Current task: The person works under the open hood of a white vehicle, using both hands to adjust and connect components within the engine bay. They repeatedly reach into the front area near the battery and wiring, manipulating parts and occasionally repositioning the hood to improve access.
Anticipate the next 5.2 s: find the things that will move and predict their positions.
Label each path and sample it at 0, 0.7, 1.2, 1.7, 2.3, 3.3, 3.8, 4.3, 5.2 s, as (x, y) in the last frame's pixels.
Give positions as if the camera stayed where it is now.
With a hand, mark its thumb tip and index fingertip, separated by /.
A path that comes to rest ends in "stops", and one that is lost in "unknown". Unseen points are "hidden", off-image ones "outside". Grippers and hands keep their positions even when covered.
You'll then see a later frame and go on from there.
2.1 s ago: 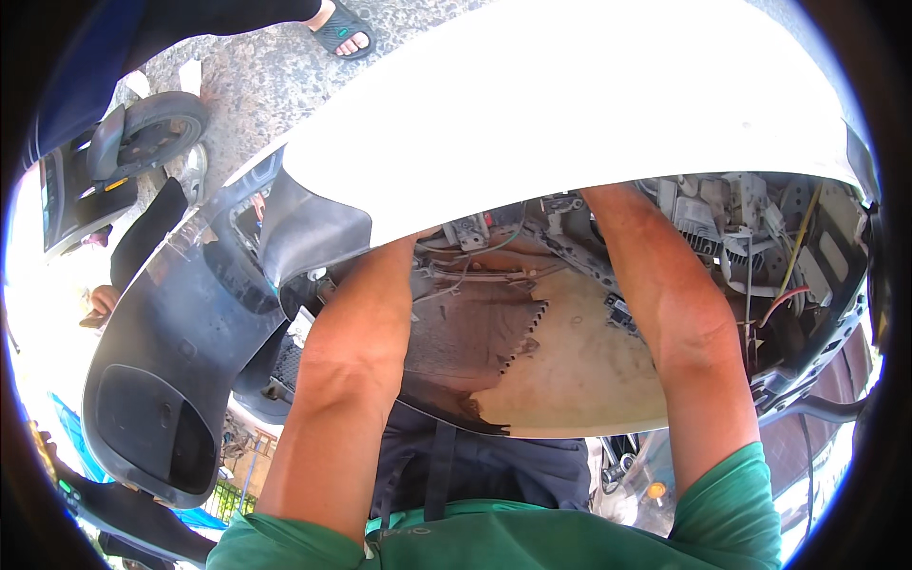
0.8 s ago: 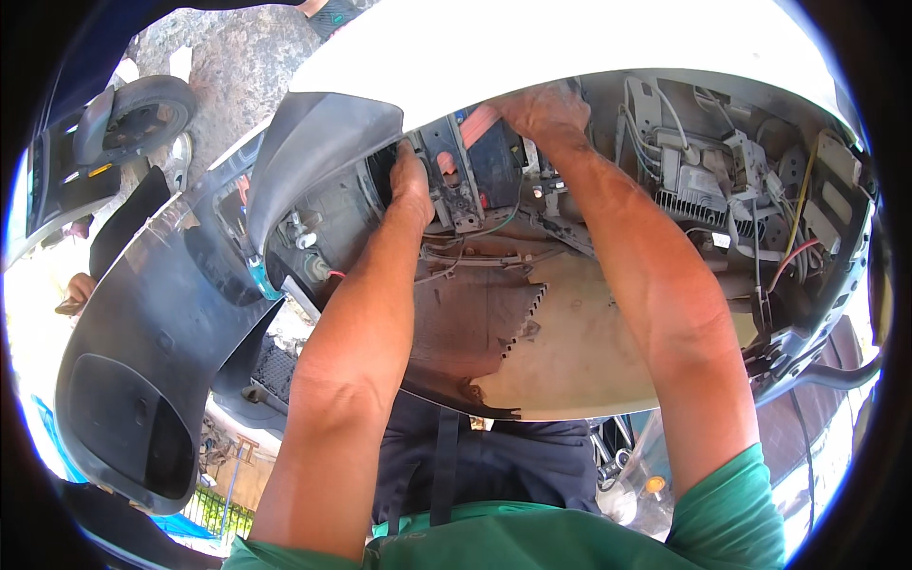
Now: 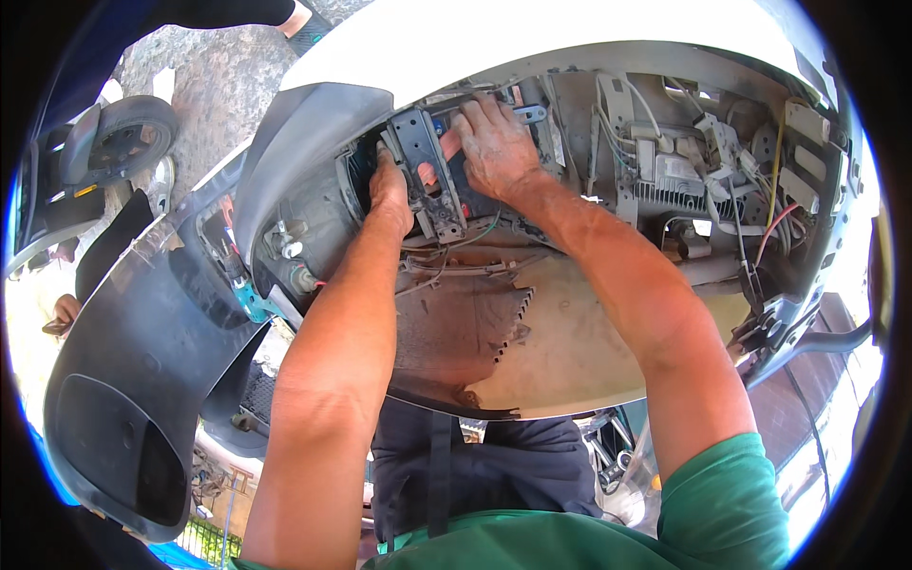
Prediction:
red metal battery strap: (449, 147) (464, 128) (473, 114) (475, 114) (483, 117) (460, 134) stops
dark blue-black battery: (465, 178) (466, 163) (494, 169) (494, 169) (494, 169) (494, 169) (494, 169) (494, 169) (471, 167)
left hand: (378, 145)/(406, 150) (377, 149)/(406, 153) (469, 131)/(461, 113) (479, 130)/(477, 110) (484, 133)/(477, 112) (428, 207)/(417, 168) (433, 232)/(423, 184) (433, 235)/(400, 208) (378, 149)/(385, 176)
right hand: (467, 145)/(458, 116) (524, 88)/(539, 84) (510, 95)/(492, 112) (511, 94)/(499, 103) (517, 94)/(506, 109) (518, 92)/(513, 102) (516, 91)/(512, 103) (508, 100)/(504, 106) (513, 94)/(507, 102)

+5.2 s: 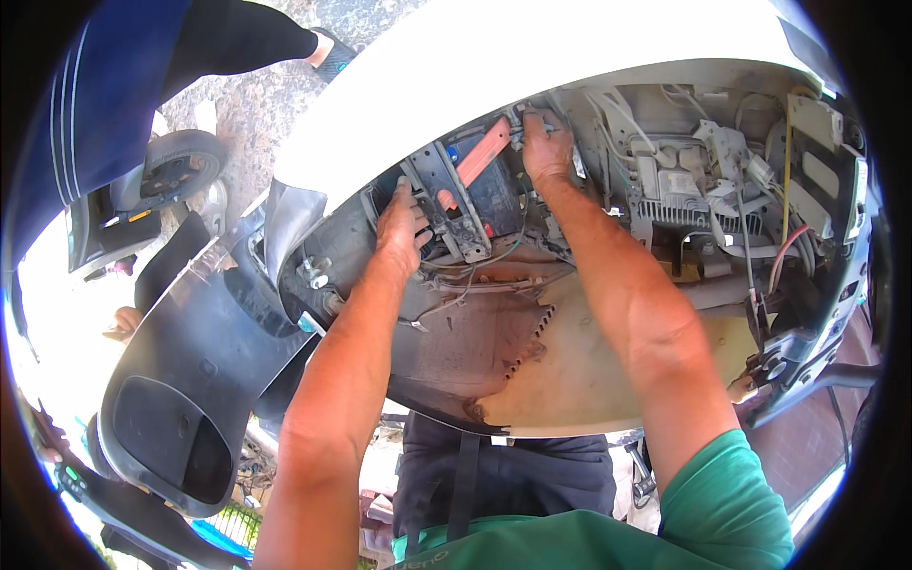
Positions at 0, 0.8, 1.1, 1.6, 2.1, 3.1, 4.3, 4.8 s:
dark blue-black battery: (486, 191) (488, 193) (488, 199) (490, 187) (487, 192) (496, 210) stops
left hand: (403, 176)/(417, 198) (406, 164)/(432, 169) (405, 167)/(446, 168) (399, 167)/(430, 167) (417, 158)/(408, 165) (508, 154)/(504, 132) (507, 149)/(495, 133) (511, 150)/(505, 132)
right hand: (527, 110)/(525, 117) (506, 124)/(527, 113) (505, 122)/(528, 113) (494, 114)/(523, 106) (500, 118)/(524, 116) (537, 112)/(536, 120) stops

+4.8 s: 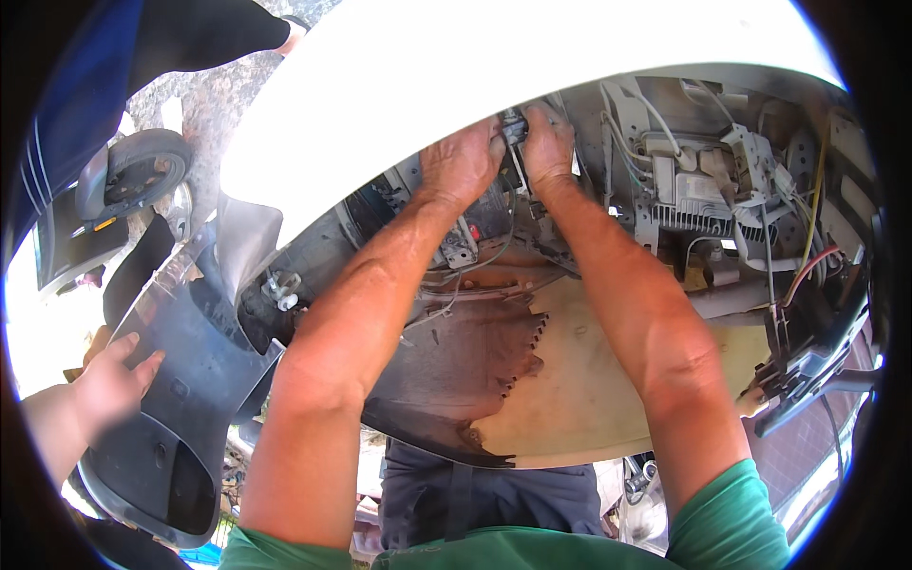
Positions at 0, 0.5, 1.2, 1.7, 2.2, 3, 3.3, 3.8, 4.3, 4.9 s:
red metal battery strap: hidden (480, 124) (392, 210) (392, 210) (392, 210) (392, 210) (392, 210) (392, 210) (392, 210) (479, 126)
dark blue-black battery: (486, 217) (486, 217) (459, 199) (492, 244) (485, 239) (486, 241) (485, 232) (474, 219) (477, 207) (476, 197)
left hand: (498, 145)/(492, 125) (484, 179)/(468, 141) (227, 330)/(232, 304) (232, 294)/(268, 267) (245, 292)/(257, 269) (232, 298)/(260, 268) (260, 305)/(233, 285) (267, 304)/(239, 281) (241, 359)/(225, 319) (484, 129)/(460, 132)
right hand: (524, 106)/(512, 103) (515, 115)/(549, 128) (479, 189)/(513, 176) (509, 174)/(504, 182) (498, 161)/(496, 155) (501, 126)/(494, 138) (470, 123)/(477, 143) (471, 116)/(466, 148) (471, 175)/(503, 163) (516, 128)/(535, 121)

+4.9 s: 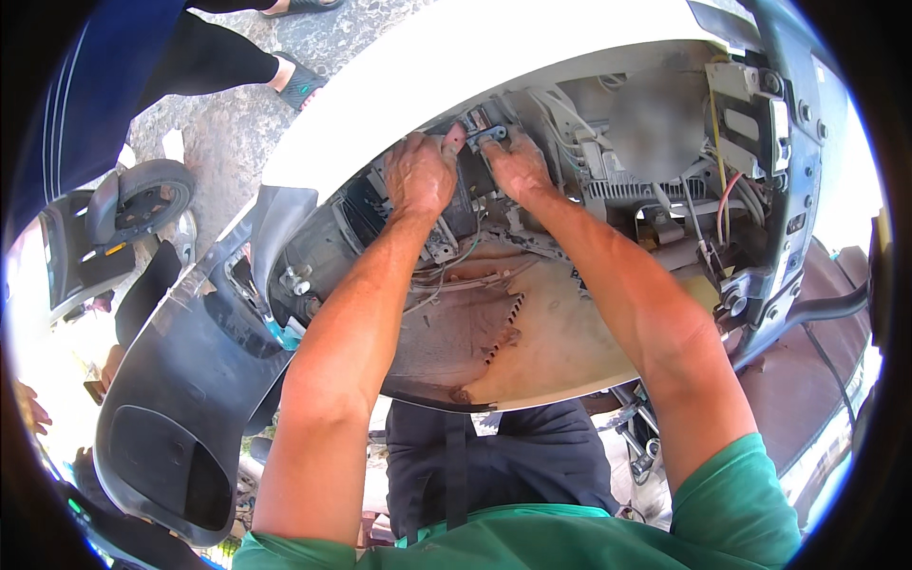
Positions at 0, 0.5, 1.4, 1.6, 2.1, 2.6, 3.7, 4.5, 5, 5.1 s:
red metal battery strap: (453, 141) (436, 169) (443, 147) (447, 147) (446, 146) hidden hidden hidden hidden hidden
dark blue-black battery: (459, 202) (459, 202) (459, 202) (459, 202) (459, 202) (457, 225) hidden (458, 232) (457, 202) (456, 206)
left hand: (457, 143)/(438, 148) (453, 129)/(425, 115) (450, 145)/(430, 136) (449, 168)/(431, 148) (453, 169)/(429, 142) (469, 158)/(455, 135) (461, 172)/(434, 139) (453, 175)/(428, 146) (443, 175)/(425, 144) (426, 170)/(417, 138)
right hand: (484, 140)/(502, 133) (459, 137)/(469, 131) (451, 136)/(464, 133) (455, 135)/(472, 131) (480, 196)/(491, 212) (472, 217)/(466, 224) (478, 201)/(479, 218) (466, 214)/(468, 229) (488, 186)/(473, 204) (490, 186)/(473, 205)

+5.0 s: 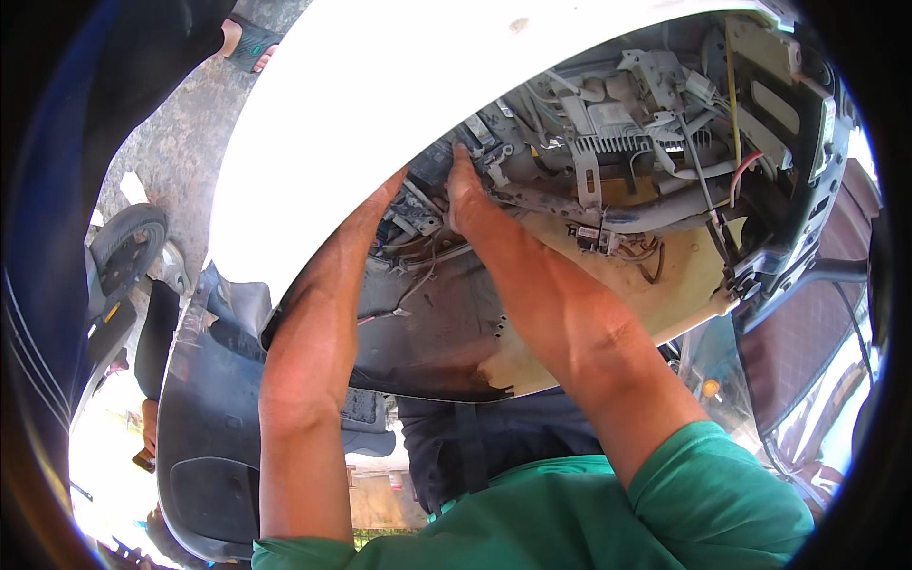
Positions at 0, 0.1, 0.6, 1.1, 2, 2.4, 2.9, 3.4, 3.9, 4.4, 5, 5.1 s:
dark blue-black battery: (430, 168) (431, 172) (434, 192) (436, 187) (447, 170) (447, 166) (434, 157) (434, 155) (430, 141) (437, 179) (439, 179) (448, 183)
left hand: (408, 144)/(380, 116) (389, 142)/(370, 113) (408, 145)/(377, 112) (380, 215)/(346, 202) (367, 208)/(389, 209) (355, 192)/(377, 197) (348, 182)/(369, 171) (354, 176)/(389, 169) (353, 173)/(382, 164) (357, 169)/(387, 161) (371, 163)/(388, 167) (365, 159)/(387, 161)
right hand: (460, 141)/(448, 159) (462, 139)/(449, 159) (461, 141)/(449, 166) (466, 140)/(450, 166) (473, 140)/(445, 172) (472, 136)/(447, 169) (467, 139)/(441, 176) (423, 186)/(452, 195) (409, 167)/(418, 166) (395, 159)/(418, 136) (404, 154)/(393, 133) (396, 156)/(385, 131)

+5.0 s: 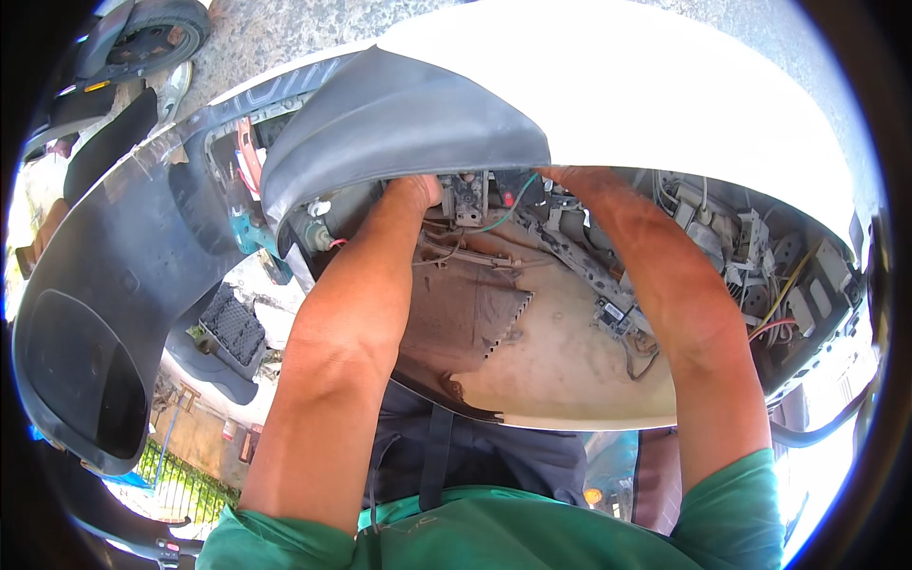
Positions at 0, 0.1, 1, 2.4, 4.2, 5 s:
dark blue-black battery: (509, 184) (517, 193) (507, 175) (517, 190) (493, 138) (492, 151)
left hand: (450, 125)/(463, 140) (451, 118)/(468, 135) (430, 113)/(466, 136) (425, 96)/(444, 110) (403, 95)/(407, 96) (407, 74)/(420, 78)
right hand: (512, 141)/(513, 118) (513, 138)/(517, 110) (506, 151)/(509, 116) (525, 130)/(529, 114) (493, 169)/(537, 134) (495, 152)/(537, 113)

